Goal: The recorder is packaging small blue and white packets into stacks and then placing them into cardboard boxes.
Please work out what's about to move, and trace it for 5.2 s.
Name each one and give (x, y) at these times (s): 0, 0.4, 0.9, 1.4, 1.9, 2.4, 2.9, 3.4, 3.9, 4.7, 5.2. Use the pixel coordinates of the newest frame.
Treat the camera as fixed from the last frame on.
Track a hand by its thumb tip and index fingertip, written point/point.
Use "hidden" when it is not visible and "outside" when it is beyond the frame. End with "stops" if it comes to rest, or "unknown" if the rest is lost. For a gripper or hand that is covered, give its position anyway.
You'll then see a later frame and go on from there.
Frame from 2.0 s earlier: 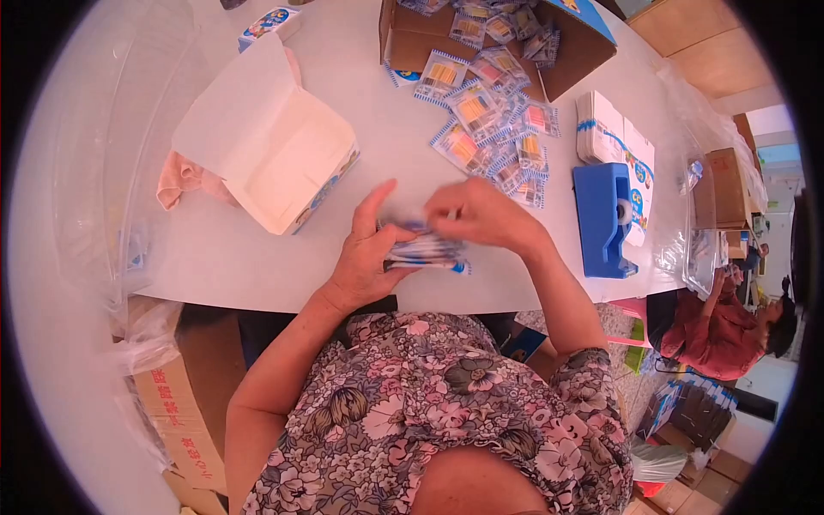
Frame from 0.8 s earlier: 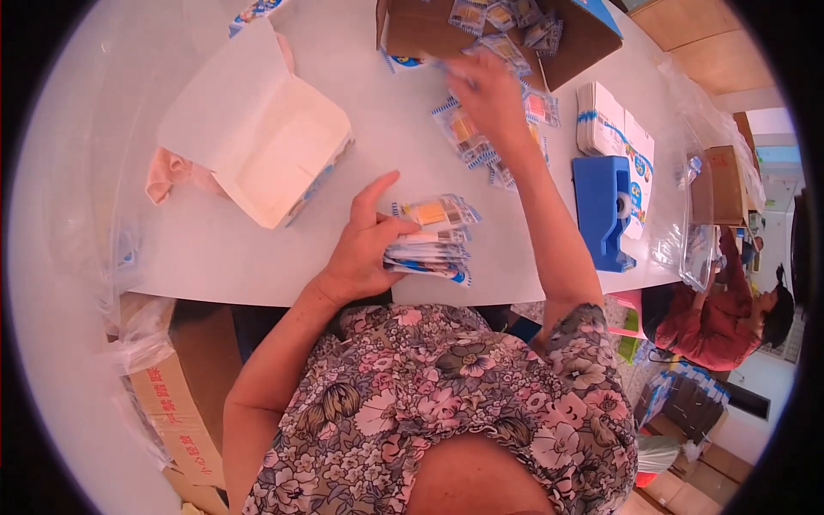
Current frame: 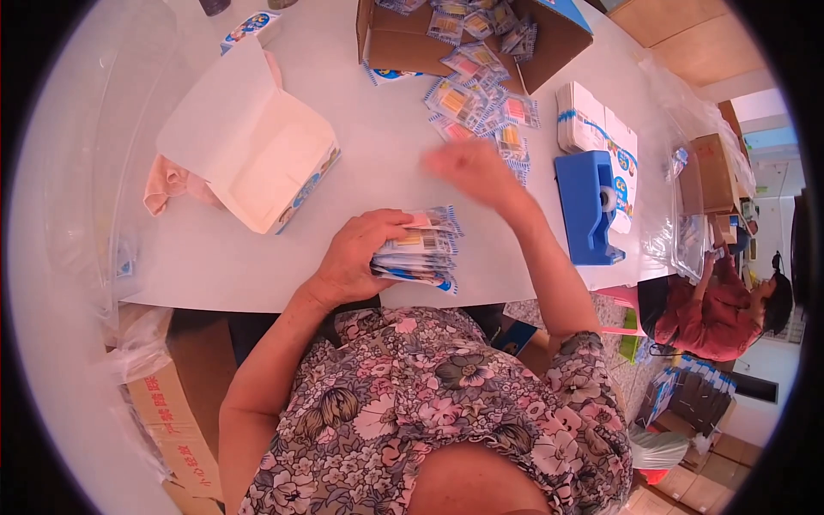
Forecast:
stack of blue and white packets: (417, 251) (418, 248) (418, 249) (419, 247) (418, 250) (393, 243) (471, 222) (470, 188) (345, 158) (360, 168) (352, 173)
small white carton with lid: (272, 161) (272, 161) (272, 161) (272, 161) (272, 161) (272, 161) (272, 161) (315, 135) (362, 157) (359, 162) (351, 164)
left hand: (406, 276)/(411, 229) (404, 270)/(406, 228) (403, 268)/(407, 216) (410, 272)/(410, 217) (405, 271)/(406, 221) (409, 268)/(391, 197) (345, 259)/(250, 220) (316, 200)/(232, 135) (374, 220)/(292, 152) (370, 223)/(291, 156) (366, 223)/(287, 157)
right hand: (433, 176)/(433, 167) (451, 158)/(455, 153) (442, 192)/(444, 179) (458, 155)/(460, 150) (468, 170)/(472, 163) (412, 272)/(397, 194) (443, 247)/(484, 195) (437, 226)/(473, 159) (355, 193)/(368, 134) (344, 181)/(352, 175) (369, 146)/(370, 139)

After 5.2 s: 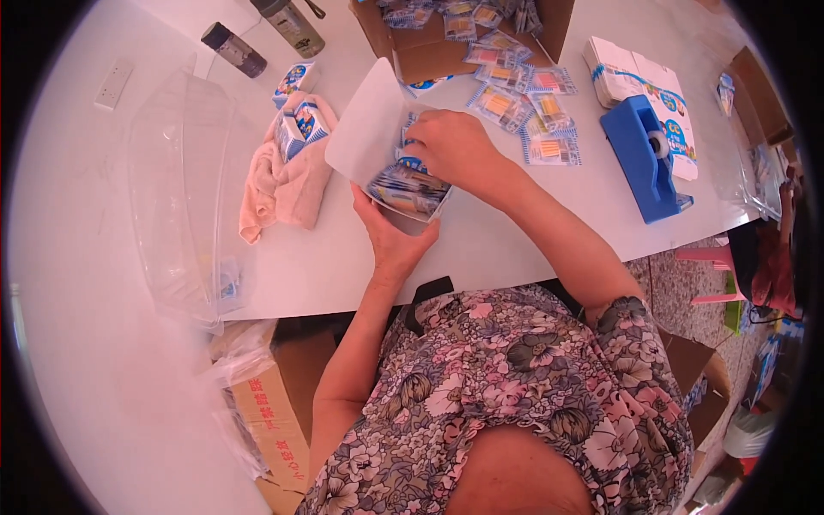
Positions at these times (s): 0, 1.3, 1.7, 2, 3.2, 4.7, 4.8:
stack of blue and white packets: (411, 178) (408, 178) (351, 182) stops
small white carton with lid: (408, 170) (399, 177) (345, 182) stops
stack of blue and white packets: hidden hidden hidden (505, 221) (495, 214) (491, 207) (492, 207)
left hand: (437, 220)/(354, 178) (421, 225)/(336, 189) (424, 254)/(377, 222) (492, 243)/(493, 220) (484, 225)/(484, 207) (484, 223)/(476, 197) (483, 224)/(481, 197)
right hand: (420, 151)/(419, 145) (519, 104)/(537, 77) (549, 155)/(542, 140) (530, 188)/(518, 173) (491, 111)/(476, 104) (530, 73)/(514, 63) (522, 95)/(512, 89)

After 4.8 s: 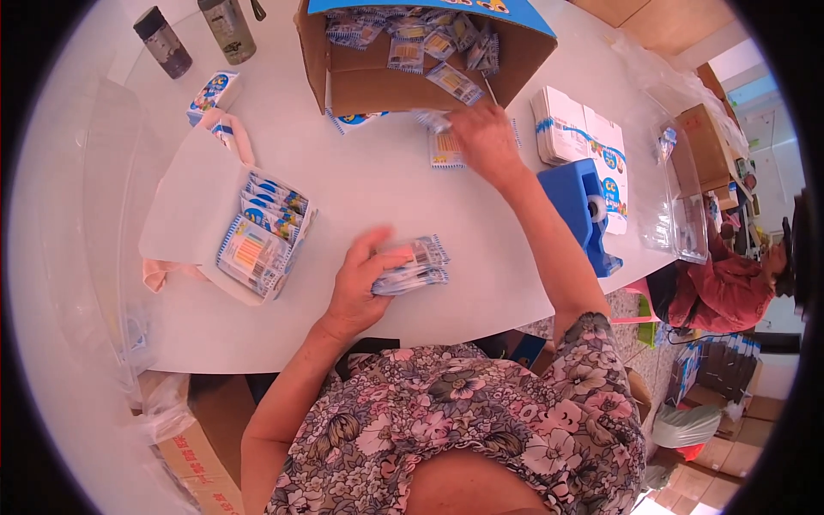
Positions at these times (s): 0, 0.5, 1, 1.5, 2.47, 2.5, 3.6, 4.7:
stack of blue and white packets: (412, 265) (414, 267) (417, 271) (420, 274) (415, 269) (415, 273) (418, 282) (406, 299)
left hand: (402, 281)/(402, 256) (403, 285)/(397, 253) (407, 288)/(407, 259) (408, 289)/(403, 258) (411, 288)/(405, 257) (409, 292)/(406, 261) (404, 301)/(410, 260) (398, 315)/(393, 279)
right hand: (456, 140)/(446, 132) (431, 162)/(454, 149) (412, 187)/(438, 176) (498, 143)/(491, 129) (421, 196)/(418, 186) (419, 204)/(414, 194) (450, 103)/(424, 82) (433, 142)/(434, 130)

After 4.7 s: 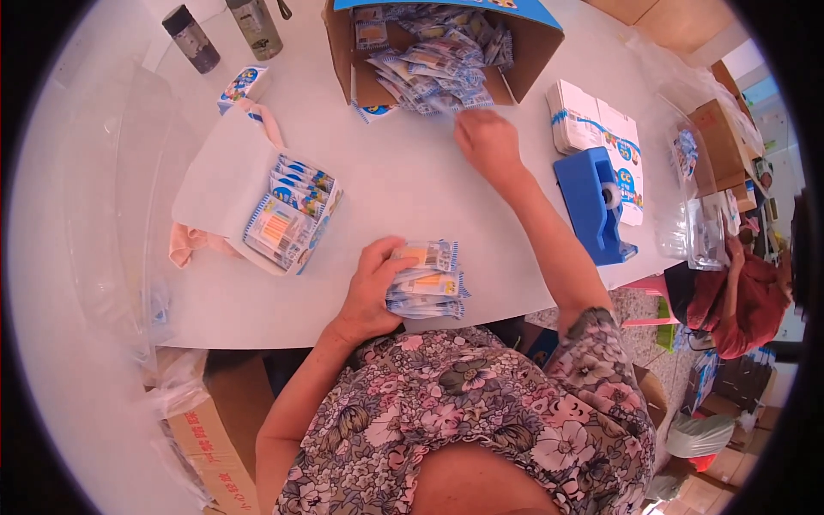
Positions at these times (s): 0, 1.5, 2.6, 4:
stack of blue and white packets: (426, 279) (431, 285) (430, 271) (373, 269)
left hand: (418, 296)/(414, 259) (422, 312)/(418, 263) (424, 298)/(407, 248) (396, 294)/(370, 222)
right hand: (454, 133)/(455, 121) (431, 85)/(434, 76) (427, 142)/(433, 125) (398, 293)/(383, 232)

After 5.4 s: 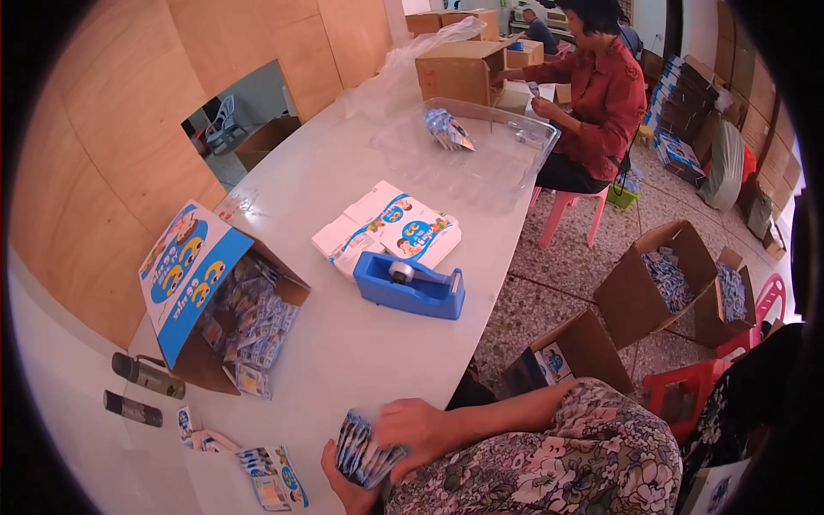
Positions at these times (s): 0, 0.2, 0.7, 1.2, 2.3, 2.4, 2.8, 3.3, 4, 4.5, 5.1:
stack of blue and white packets: (364, 451) (365, 449) (359, 457) (349, 468) (356, 446) (361, 448) (363, 450) (361, 452) (358, 448) (355, 448) (369, 439)
left hand: (385, 462)/(333, 442) (387, 465)/(324, 441) (388, 463)/(326, 447) (375, 468)/(321, 446) (396, 429)/(335, 406) (397, 432)/(336, 409) (394, 444)/(328, 422) (394, 455)/(329, 430) (390, 454)/(335, 432) (382, 458)/(325, 421) (364, 445)/(337, 418)
right hand: (395, 472)/(387, 447) (373, 486)/(309, 458) (379, 460)/(316, 437) (375, 458)/(323, 438) (384, 453)/(332, 422) (384, 453)/(334, 427) (386, 451)/(339, 424) (383, 454)/(336, 422) (386, 457)/(336, 412) (376, 470)/(341, 430) (388, 457)/(349, 423)

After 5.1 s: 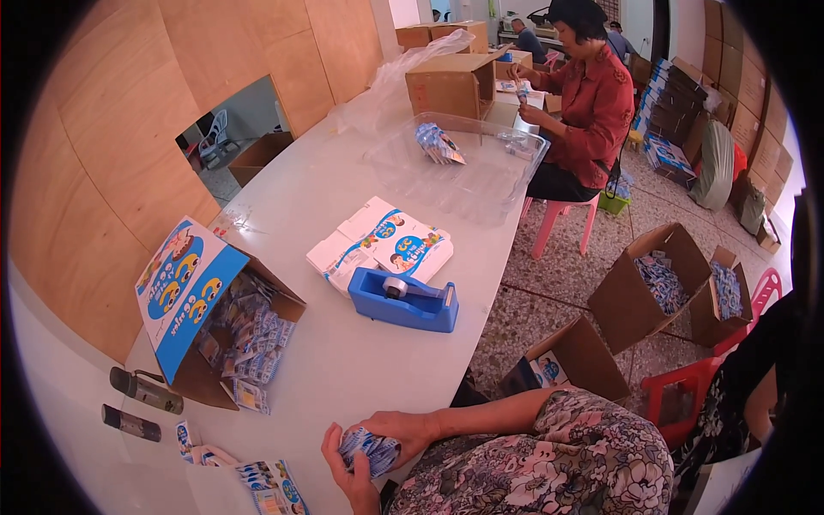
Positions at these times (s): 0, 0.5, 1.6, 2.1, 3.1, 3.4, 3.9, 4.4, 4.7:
stack of blue and white packets: (368, 451) (376, 460) (364, 453) (370, 455) (374, 452) (374, 451) (366, 455) (358, 459) (353, 462)
left hand: (363, 457)/(335, 431) (362, 456)/(347, 439) (392, 456)/(338, 429) (400, 457)/(347, 430) (402, 453)/(350, 427) (401, 454)/(349, 427) (387, 459)/(339, 437) (339, 451)/(340, 443) (368, 457)/(335, 442)
right hand: (388, 468)/(348, 435) (393, 473)/(353, 442) (390, 450)/(359, 434) (383, 446)/(361, 433) (392, 444)/(362, 432) (391, 442)/(361, 431) (388, 457)/(359, 442) (373, 459)/(360, 450) (382, 456)/(349, 444)

